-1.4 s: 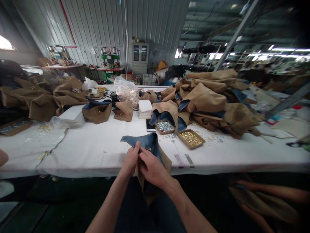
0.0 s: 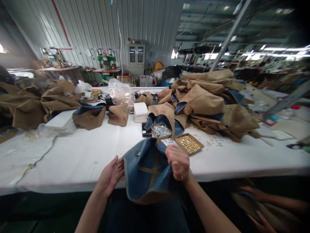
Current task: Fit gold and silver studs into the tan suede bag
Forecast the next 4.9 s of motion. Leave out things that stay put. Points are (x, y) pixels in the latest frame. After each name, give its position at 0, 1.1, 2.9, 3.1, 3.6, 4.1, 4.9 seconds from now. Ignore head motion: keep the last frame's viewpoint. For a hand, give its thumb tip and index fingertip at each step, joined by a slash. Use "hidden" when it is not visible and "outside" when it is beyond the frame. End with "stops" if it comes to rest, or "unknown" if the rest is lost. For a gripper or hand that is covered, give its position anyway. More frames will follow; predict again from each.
tan suede bag with blue lining: (148, 170) (155, 169) (167, 172) (167, 173) (169, 173) (166, 167) (167, 166)
white rectangular insert sheet: (140, 108) (140, 108) (142, 95) (157, 115) (161, 156) (162, 155) (166, 163)
left hand: (120, 157)/(126, 157) (131, 154)/(133, 156) (147, 154)/(149, 156) (147, 155)/(149, 157) (145, 156)/(147, 158) (143, 155)/(142, 159) (146, 154)/(145, 157)
right hand: (174, 163)/(172, 167) (175, 164)/(182, 166) (144, 106)/(145, 105) (156, 130)/(156, 126) (170, 159)/(175, 162) (180, 160)/(180, 161) (161, 157)/(169, 155)

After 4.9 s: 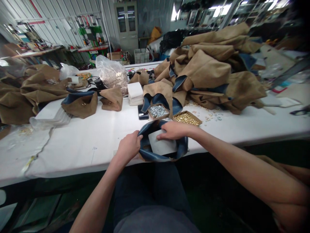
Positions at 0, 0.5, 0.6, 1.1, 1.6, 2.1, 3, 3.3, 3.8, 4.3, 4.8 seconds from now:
tan suede bag with blue lining: (163, 145) (163, 144) (164, 146) (164, 145) (167, 148) (171, 149) (169, 150) stops
white rectangular insert sheet: (162, 142) (159, 144) (160, 146) (159, 146) (157, 145) (160, 149) (169, 143) stops
left hand: (141, 136)/(140, 139) (143, 136)/(142, 139) (143, 136)/(142, 140) (140, 137)/(140, 142) (145, 137)/(144, 139) (156, 136)/(155, 127) (158, 155)/(166, 149) (155, 154)/(163, 150) (158, 155)/(165, 151) (155, 155)/(166, 152) (156, 157)/(166, 153)
right hand: (157, 137)/(166, 134) (152, 143)/(156, 135) (151, 144)/(158, 138) (153, 143)/(160, 138) (156, 154)/(155, 137) (165, 148)/(159, 141) (169, 110)/(167, 111) (162, 111)/(164, 109) (165, 123)/(170, 122) (164, 121)/(165, 121) (168, 118)/(165, 120)

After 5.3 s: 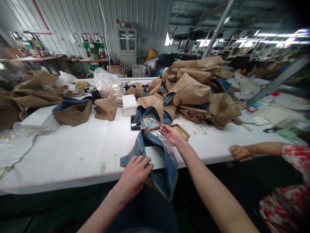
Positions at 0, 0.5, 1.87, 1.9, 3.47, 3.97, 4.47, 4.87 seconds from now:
tan suede bag with blue lining: (155, 163) (154, 164) (154, 163) (154, 163) (153, 164) (152, 161) (151, 157) (152, 158)
white rectangular insert sheet: (155, 157) (154, 157) (155, 158) (155, 158) (154, 157) (148, 154) (142, 152) (150, 161)
right hand: (166, 126)/(163, 126) (165, 129)/(164, 126) (156, 133)/(157, 135) (156, 133)/(157, 135) (160, 127)/(161, 129) unknown

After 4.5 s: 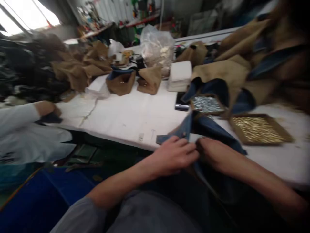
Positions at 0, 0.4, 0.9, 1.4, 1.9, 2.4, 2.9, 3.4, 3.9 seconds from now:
tan suede bag with blue lining: (211, 150) (212, 152) (211, 155) (207, 148) (201, 147) (194, 144) (195, 145) (193, 145) (189, 145)
white rectangular insert sheet: (195, 138) (207, 154) (209, 159) (196, 150) (193, 152) (189, 150) (191, 149) (189, 150) (186, 150)
left hand: (192, 163)/(197, 160) (199, 172)/(195, 154) (198, 141)/(199, 127) (178, 133)/(176, 130) (178, 133)/(177, 131) (176, 134)/(176, 131) (172, 134)/(175, 130) (170, 134)/(172, 130) (173, 136)/(172, 131)
right hand: (162, 133)/(166, 132) (187, 140)/(189, 142) (188, 142)/(187, 141) (191, 142)/(189, 143) (191, 144)/(187, 144) (189, 142)/(185, 143) (188, 143)/(183, 143) (185, 141)/(180, 142) (173, 137)/(174, 138)

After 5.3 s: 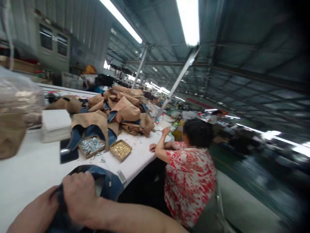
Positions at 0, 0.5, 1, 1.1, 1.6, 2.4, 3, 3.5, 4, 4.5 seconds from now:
tan suede bag with blue lining: (92, 191) (89, 199) (85, 207) (86, 204) (85, 209) (88, 216) (86, 216) (81, 219) (75, 220) (83, 214)
white rectangular insert sheet: hidden hidden hidden (83, 207) (80, 211) (77, 222) hidden hidden hidden (75, 218)

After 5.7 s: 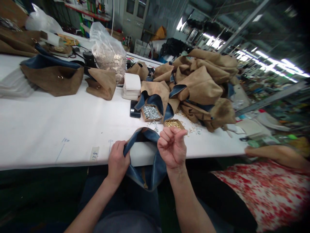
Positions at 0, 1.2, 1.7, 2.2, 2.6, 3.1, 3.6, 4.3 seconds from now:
right hand: (185, 129)/(176, 135) (185, 134)/(179, 138) (184, 135)/(179, 140) (187, 138)/(181, 140) (188, 138)/(181, 140) (186, 137)/(180, 139) (192, 139)/(184, 142) (185, 120)/(185, 127)

